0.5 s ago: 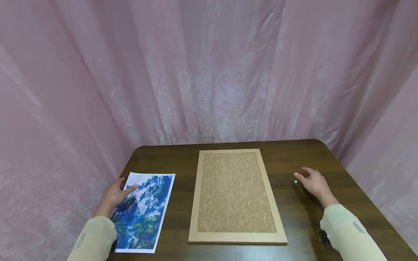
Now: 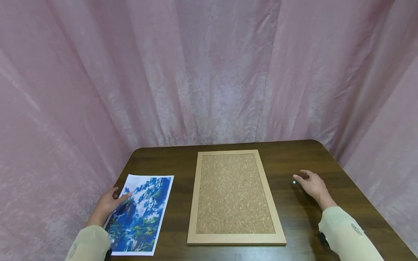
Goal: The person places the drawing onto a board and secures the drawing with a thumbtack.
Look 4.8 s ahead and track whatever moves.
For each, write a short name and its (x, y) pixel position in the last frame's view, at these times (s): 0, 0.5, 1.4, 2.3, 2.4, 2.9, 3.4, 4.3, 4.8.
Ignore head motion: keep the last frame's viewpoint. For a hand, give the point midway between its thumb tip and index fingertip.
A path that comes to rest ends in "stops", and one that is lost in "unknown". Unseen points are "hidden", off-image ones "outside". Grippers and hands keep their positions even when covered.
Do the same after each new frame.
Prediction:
blue landscape drawing: (137, 212) (137, 212) (137, 212) (140, 212) (140, 211) (141, 212) (146, 204) (160, 170) (160, 169)
left hand: (121, 190) (118, 195) (120, 203) (121, 204) (121, 205) (121, 202) (123, 197) (135, 169) (135, 169)
right hand: (295, 172) (297, 175) (293, 181) (292, 182) (292, 182) (291, 182) (292, 183) (291, 183) (256, 174)

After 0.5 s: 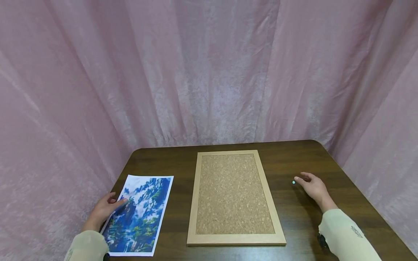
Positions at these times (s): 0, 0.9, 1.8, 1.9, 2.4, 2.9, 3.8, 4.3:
blue landscape drawing: (137, 212) (137, 212) (140, 212) (140, 212) (140, 213) (145, 205) (160, 171) (160, 170)
left hand: (118, 196) (120, 203) (120, 205) (121, 206) (121, 203) (123, 198) (134, 169) (134, 169)
right hand: (296, 175) (292, 181) (291, 182) (291, 182) (291, 182) (291, 183) (291, 183) (256, 174)

